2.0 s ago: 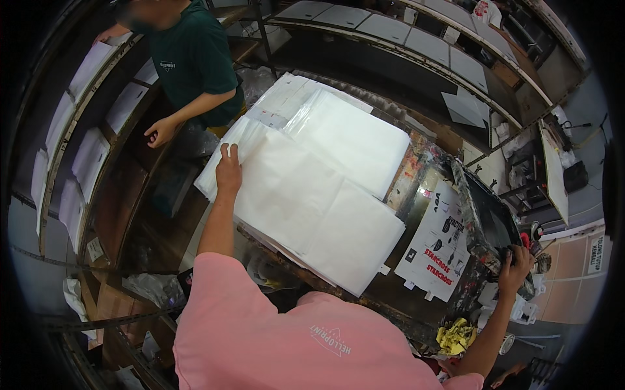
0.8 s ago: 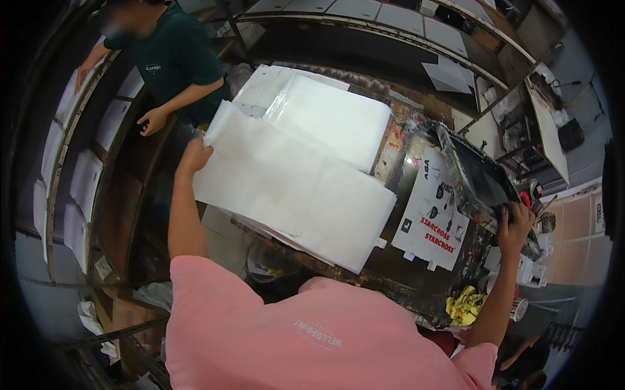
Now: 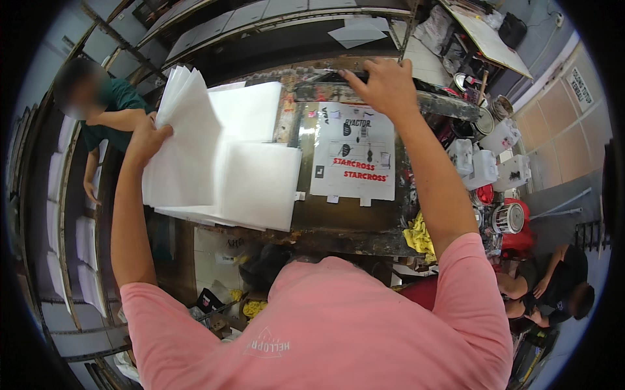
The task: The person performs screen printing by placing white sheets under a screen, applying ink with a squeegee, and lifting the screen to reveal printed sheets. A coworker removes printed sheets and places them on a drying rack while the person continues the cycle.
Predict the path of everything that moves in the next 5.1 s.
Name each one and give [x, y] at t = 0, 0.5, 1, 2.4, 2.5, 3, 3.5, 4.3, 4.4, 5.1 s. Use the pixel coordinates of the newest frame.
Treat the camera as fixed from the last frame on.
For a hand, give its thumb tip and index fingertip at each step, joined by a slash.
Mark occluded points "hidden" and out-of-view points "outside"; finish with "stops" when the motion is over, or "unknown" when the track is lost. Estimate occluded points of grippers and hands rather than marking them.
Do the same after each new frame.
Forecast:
ink-stained screen printing frame: [376, 86] [373, 84] [367, 89] [370, 86] [370, 86] [369, 85] [371, 87] [370, 138] stops
small black squeegee: [366, 75] [370, 74] [370, 77] [367, 75] [367, 74] [364, 73] [365, 74] [371, 106] [372, 102] [372, 151]
bundle of white sheets: [184, 141] [331, 172] [324, 175] [324, 164] [325, 164] [295, 153] stops
white plastic sheet: hidden hidden hidden [325, 164] [326, 164] [297, 154] stops
left hand: [170, 129]/[164, 124] [288, 159]/[285, 155] [279, 155]/[275, 150] [352, 192]/[353, 171] [352, 192]/[353, 171] [366, 141]/[366, 130] [365, 117]/[363, 108] [303, 194]/[325, 202] [305, 195]/[326, 202] [311, 193]/[327, 197]
right hand: [346, 75]/[368, 68] [346, 74]/[373, 72] [347, 77]/[372, 72] [345, 74]/[371, 73] [344, 73]/[371, 73] [344, 72]/[370, 71] [342, 74]/[368, 68] [372, 117]/[365, 104] [371, 111]/[364, 100] [373, 160]/[366, 148]

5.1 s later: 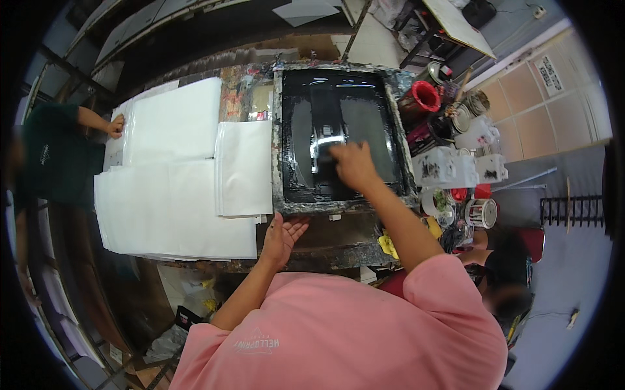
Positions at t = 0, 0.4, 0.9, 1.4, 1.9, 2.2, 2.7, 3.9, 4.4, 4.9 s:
ink-stained screen printing frame: [339, 136] [339, 136] [339, 136] [353, 132] [351, 96] [351, 91] [357, 106] [343, 138] [335, 142] [346, 134]
small black squeegee: [339, 154] [342, 193] [328, 118] [353, 168] [361, 88] [360, 72] [351, 95] [342, 181] [329, 128] [348, 179]
white plastic sheet: [252, 168] [252, 168] [252, 168] [252, 168] [287, 173] [287, 166] [195, 193] [128, 311] stops
left hand: [275, 212]/[292, 210] [271, 203]/[286, 211] [276, 209]/[298, 217] [245, 204]/[286, 192] [277, 223]/[248, 200] [278, 197]/[249, 176] [241, 204]/[229, 187] [246, 205]/[281, 203] [262, 207]/[288, 215] [239, 205]/[279, 202]
right hand: [341, 164]/[332, 150] [341, 203]/[333, 189] [330, 126]/[323, 115] [330, 181]/[348, 159] [334, 90]/[367, 82] [334, 74]/[365, 66] [324, 97]/[355, 84] [339, 192]/[336, 175] [330, 136]/[324, 125] [332, 191]/[346, 169]

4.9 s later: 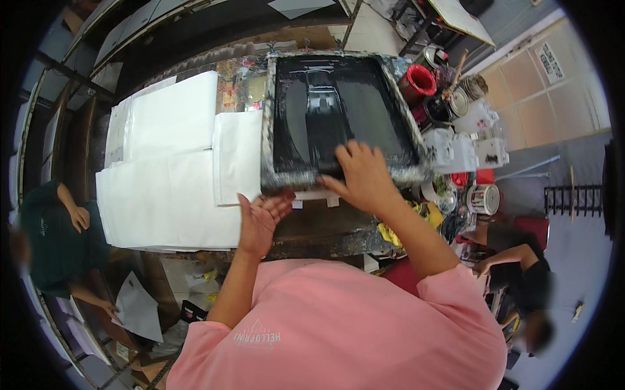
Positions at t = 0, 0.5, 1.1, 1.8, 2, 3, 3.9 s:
ink-stained screen printing frame: [339, 119] [336, 77] [341, 89] [330, 91] [337, 93] [331, 126] [334, 87]
small black squeegee: [342, 164] [347, 70] [338, 79] [350, 79] [342, 83] [324, 111] [342, 81]
white plastic sheet: [242, 158] [281, 160] [236, 165] [116, 303] stops
left hand: [234, 194]/[275, 189] [276, 210]/[247, 190] [205, 195]/[178, 188] [322, 198]/[319, 178] [308, 190]/[299, 164] [260, 195]/[289, 203] [269, 209]/[239, 190]
right hand: [327, 176]/[340, 153] [320, 72]/[352, 63] [313, 80]/[346, 69] [319, 82]/[352, 70] [313, 94]/[345, 73] [327, 120]/[320, 107] [316, 85]/[349, 76]

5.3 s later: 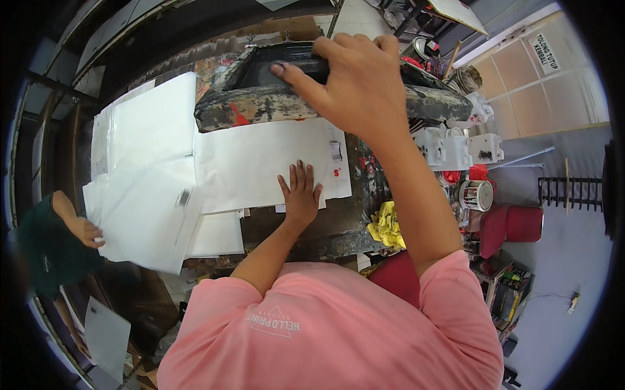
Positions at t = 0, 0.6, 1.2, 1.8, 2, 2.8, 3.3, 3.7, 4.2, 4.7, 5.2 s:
ink-stained screen printing frame: [327, 84] [326, 84] [325, 80] [316, 122] [317, 123] [325, 110] [317, 74] [318, 80] [324, 86] [331, 86] [333, 87]
small black squeegee: [315, 69] [315, 69] [317, 64] [324, 184] [315, 171] [322, 141] [330, 57] [322, 67] [323, 70] stops
white plastic sheet: [268, 166] [268, 166] [268, 166] [268, 166] [268, 166] [268, 166] [268, 160] [240, 160] [62, 240] stops
left hand: [321, 186]/[306, 165] [299, 192]/[292, 171] [304, 195]/[291, 169] [235, 196]/[268, 201] [240, 198]/[269, 206] [189, 202]/[241, 178] [267, 213]/[231, 193] [205, 197]/[180, 188] [307, 189]/[293, 168] [302, 184]/[292, 165] [318, 176]/[308, 162]
right hand: [281, 77]/[323, 57] [280, 78]/[322, 59] [284, 75]/[320, 51] [323, 198]/[317, 181] [317, 178]/[308, 161] [299, 154]/[324, 131] [294, 62]/[333, 50] [288, 71]/[328, 59] [290, 78]/[329, 61] stops

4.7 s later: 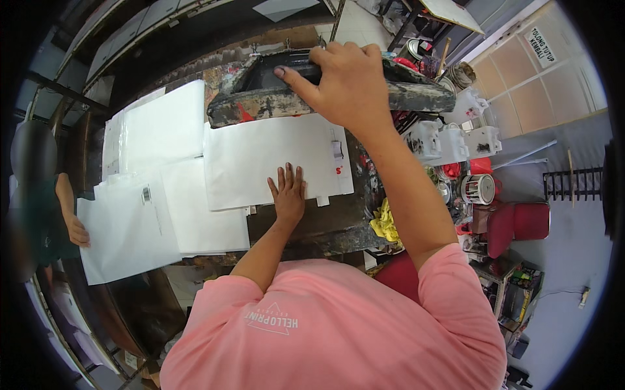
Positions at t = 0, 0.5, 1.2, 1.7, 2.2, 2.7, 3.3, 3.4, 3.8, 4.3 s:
ink-stained screen printing frame: [325, 86] [327, 87] [322, 81] [325, 82] [317, 122] [319, 124] [319, 124] [319, 124] [319, 124] [313, 106]
small black squeegee: [312, 72] [313, 73] [316, 60] [313, 63] [316, 115] [309, 89] [322, 181] [323, 182] [311, 111] [323, 137]
white plastic sheet: [275, 163] [275, 163] [275, 163] [276, 159] [237, 163] stops
left hand: [307, 185]/[297, 167] [323, 177]/[313, 164] [311, 192]/[298, 170] [308, 187]/[288, 162] [248, 200]/[276, 202] [258, 209]/[282, 207] [253, 195]/[276, 204] [255, 196]/[276, 208] [260, 198]/[279, 207] [225, 194]/[268, 171]
right hand: [283, 80]/[319, 64] [285, 80]/[319, 68] [286, 65]/[320, 52] [283, 71]/[318, 54] [319, 124]/[310, 110] [310, 100]/[304, 88] [322, 190]/[315, 175] [321, 187]/[314, 173] [315, 122]/[308, 109] [303, 152]/[323, 130]

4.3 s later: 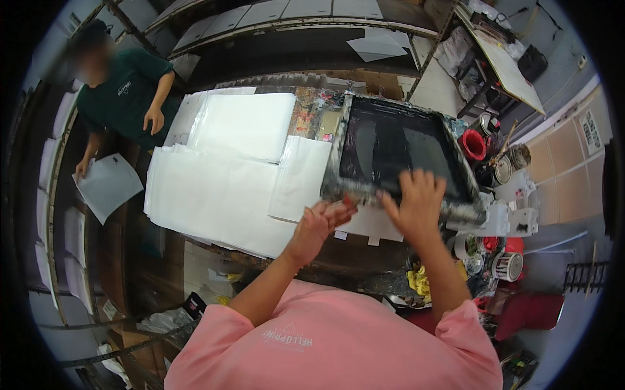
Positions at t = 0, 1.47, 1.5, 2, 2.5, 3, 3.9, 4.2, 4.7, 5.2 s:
ink-stained screen printing frame: [400, 156] [414, 133] [414, 132] [410, 136] [409, 146] [391, 173] [400, 163] [410, 144] [410, 126] [421, 140]
small black squeegee: [402, 185] [416, 123] [416, 121] [417, 121] [405, 149] [380, 230] [397, 200] [410, 148] [422, 113] [406, 127]
white plastic sheet: hidden [344, 193] [344, 193] [344, 193] [344, 193] [344, 193] [344, 193] [344, 193] [343, 186] [287, 177]
left hand: [304, 206]/[343, 200] [361, 232]/[361, 211] [363, 232]/[362, 212] [365, 235]/[364, 215] [294, 191]/[331, 178] [309, 217]/[330, 233] [289, 209]/[330, 210] [328, 220]/[315, 195] [331, 221]/[305, 196] [250, 187]/[229, 173]
right hand: [382, 193]/[403, 180] [393, 121]/[421, 119] [393, 121]/[422, 119] [391, 118]/[420, 111] [385, 158]/[409, 138] [378, 240]/[375, 223] [378, 205]/[396, 191] [390, 145]/[412, 144] [400, 111]/[423, 108] [385, 123]/[412, 116]

